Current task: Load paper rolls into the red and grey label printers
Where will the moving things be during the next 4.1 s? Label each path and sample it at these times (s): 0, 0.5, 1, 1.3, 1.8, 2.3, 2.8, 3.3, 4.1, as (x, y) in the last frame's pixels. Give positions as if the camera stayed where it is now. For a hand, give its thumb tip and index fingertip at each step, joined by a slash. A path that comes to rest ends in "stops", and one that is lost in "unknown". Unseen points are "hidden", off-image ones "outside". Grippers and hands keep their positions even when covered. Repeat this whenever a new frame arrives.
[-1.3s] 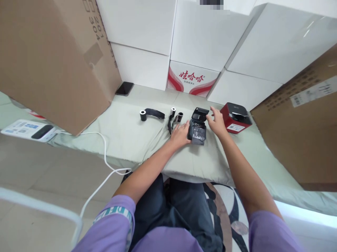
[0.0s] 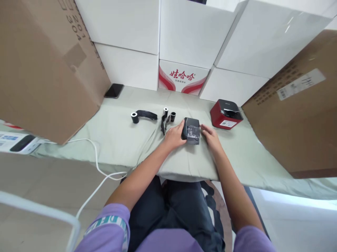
dark grey label printer: (192, 131) (212, 132) (244, 142) (240, 141) stops
red label printer: (226, 114) (226, 114) (226, 114) (228, 114) (216, 110) (196, 125) stops
left hand: (185, 139)/(186, 121) (204, 142)/(203, 123) (237, 153)/(231, 133) (222, 116)/(218, 112) (209, 108)/(209, 106) (187, 123)/(187, 118) (187, 124)/(186, 115) (188, 124)/(187, 114) (195, 123)/(195, 123)
right hand: (200, 130)/(199, 123) (211, 144)/(217, 125) (244, 153)/(248, 137) (255, 133)/(252, 125) (222, 120)/(225, 107) (202, 136)/(206, 123) (211, 107)/(205, 111) (206, 110)/(204, 113) (206, 110)/(204, 114)

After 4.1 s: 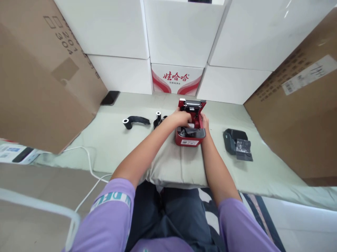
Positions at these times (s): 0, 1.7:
black paper roll with white core: (189, 128) (153, 101)
left hand: (188, 126)/(189, 126) (153, 98)/(149, 94)

